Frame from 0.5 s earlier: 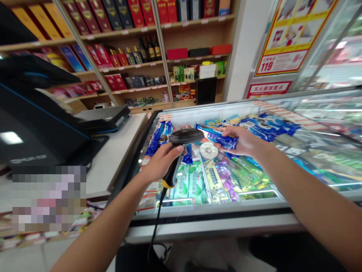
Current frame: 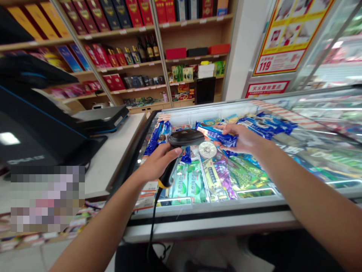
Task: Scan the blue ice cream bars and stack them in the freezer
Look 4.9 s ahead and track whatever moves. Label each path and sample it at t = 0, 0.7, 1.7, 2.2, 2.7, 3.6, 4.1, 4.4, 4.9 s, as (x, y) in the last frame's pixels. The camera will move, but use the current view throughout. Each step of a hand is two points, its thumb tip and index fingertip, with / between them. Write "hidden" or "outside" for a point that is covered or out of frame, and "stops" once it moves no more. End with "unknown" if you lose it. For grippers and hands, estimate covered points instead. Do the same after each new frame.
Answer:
black and yellow barcode scanner: (178, 149) (178, 147) (166, 136) (173, 144) (176, 149) (173, 143) (169, 139) (168, 138) (171, 146)
blue ice cream bar: (216, 134) (244, 110) hidden hidden hidden hidden hidden hidden hidden
blue ice cream bar: hidden hidden (184, 148) (200, 133) (198, 134) (251, 125) hidden hidden hidden
blue ice cream bar: (186, 153) (186, 153) (186, 153) (186, 153) (186, 153) (186, 153) (186, 153) (186, 148) (195, 147)
left hand: (183, 148)/(177, 156) (182, 147)/(180, 154) (166, 130)/(171, 139) (176, 139)/(175, 150) (182, 148)/(177, 157) (174, 140)/(174, 148) (169, 133)/(176, 144) (169, 131)/(175, 143) (175, 138)/(177, 149)
right hand: (222, 135)/(210, 127) (239, 116)/(240, 104) (180, 161)/(178, 145) (206, 144)/(198, 134) (209, 144)/(199, 133) (257, 124)/(248, 124) (181, 157)/(186, 140) (186, 151)/(192, 146) (204, 155)/(196, 142)

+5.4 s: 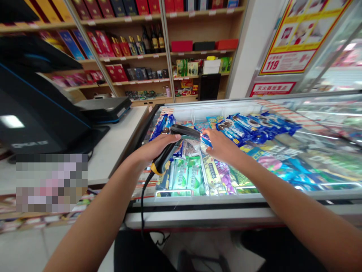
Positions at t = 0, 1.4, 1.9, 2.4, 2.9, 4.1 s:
black and yellow barcode scanner: (175, 141) (174, 137) (164, 129) (164, 128) (166, 131) (170, 133)
blue ice cream bar: (204, 139) (262, 111) hidden hidden hidden hidden
blue ice cream bar: hidden hidden (177, 143) (176, 143) (183, 141) (207, 127)
left hand: (182, 135)/(180, 146) (178, 132)/(181, 138) (167, 120)/(170, 131) (166, 120)/(169, 131) (170, 122)/(173, 132) (175, 126)/(176, 138)
right hand: (210, 147)/(201, 135) (261, 115)/(262, 110) (226, 120)/(221, 118) (173, 159)/(177, 134) (183, 156)/(179, 135) (208, 131)/(205, 129)

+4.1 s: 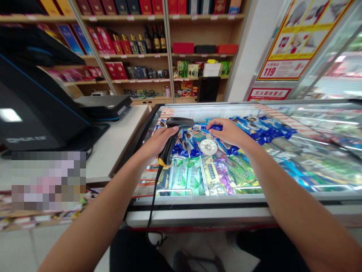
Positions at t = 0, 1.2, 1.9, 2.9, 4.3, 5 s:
black and yellow barcode scanner: (174, 133) (176, 134) (172, 132) (175, 142) (171, 131) (170, 130)
blue ice cream bar: (209, 128) (273, 125) hidden hidden hidden hidden
blue ice cream bar: (192, 144) (192, 144) (191, 142) (198, 141) (253, 98) (254, 120)
left hand: (179, 126)/(179, 138) (182, 128)/(181, 138) (177, 124)/(177, 136) (182, 137)/(179, 146) (178, 127)/(176, 134) (175, 124)/(174, 134)
right hand: (210, 132)/(207, 131) (278, 123)/(272, 123) (190, 146)/(194, 144) (204, 151)/(201, 139) (254, 108)/(256, 98) (246, 119)/(244, 117)

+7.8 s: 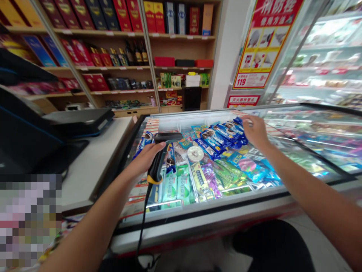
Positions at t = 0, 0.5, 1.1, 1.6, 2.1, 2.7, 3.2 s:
blue ice cream bar: (170, 157) (166, 162) (180, 152) (182, 147) (181, 148) (183, 148) (186, 148)
right hand: (243, 121)/(239, 120) (165, 172)/(168, 154) (190, 148)/(184, 146) (187, 150)/(184, 138) (195, 151)/(184, 148) (190, 150)/(186, 138) (191, 150)/(185, 142)

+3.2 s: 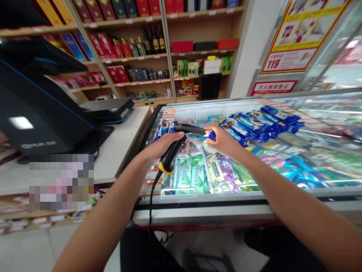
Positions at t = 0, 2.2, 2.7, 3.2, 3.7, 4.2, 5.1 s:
black and yellow barcode scanner: (179, 141) (164, 128) (171, 134) (177, 134) (180, 137) (178, 135) (168, 127)
blue ice cream bar: hidden (176, 138) (199, 131) (210, 126) (206, 123) (211, 114) hidden
left hand: (187, 133)/(186, 144) (165, 119)/(168, 129) (175, 124)/(177, 135) (179, 125)/(183, 135) (184, 129)/(187, 142) (183, 129)/(185, 139) (171, 118)/(173, 130)
right hand: (208, 139)/(201, 131) (177, 149)/(177, 135) (203, 134)/(200, 127) (215, 115)/(211, 121) (213, 116)/(209, 123) (216, 114)/(212, 118) (178, 150)/(178, 139)

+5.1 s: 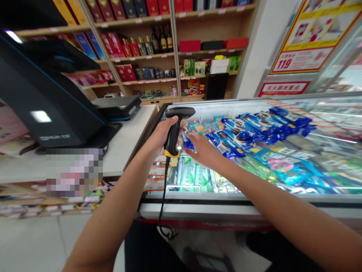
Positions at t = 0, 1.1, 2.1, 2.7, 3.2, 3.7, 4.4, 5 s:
black and yellow barcode scanner: (175, 125) (168, 137) (165, 128) (165, 125) (159, 124) (166, 130) (168, 126) (175, 128)
blue ice cream bar: (188, 141) (195, 142) (194, 136) (225, 133) hidden hidden hidden hidden
blue ice cream bar: hidden hidden (172, 138) (172, 138) (169, 139) (179, 142) (203, 124) (213, 120)
left hand: (179, 116)/(181, 128) (178, 132)/(177, 141) (172, 122)/(172, 131) (170, 119)/(170, 127) (163, 116)/(165, 125) (171, 124)/(172, 131) (172, 119)/(178, 132) (179, 120)/(182, 134)
right hand: (184, 148)/(184, 137) (198, 149)/(198, 142) (201, 142)/(200, 132) (219, 133)/(227, 127) (166, 152)/(175, 133) (183, 149)/(181, 137) (206, 128)/(206, 119) (213, 118)/(211, 118)

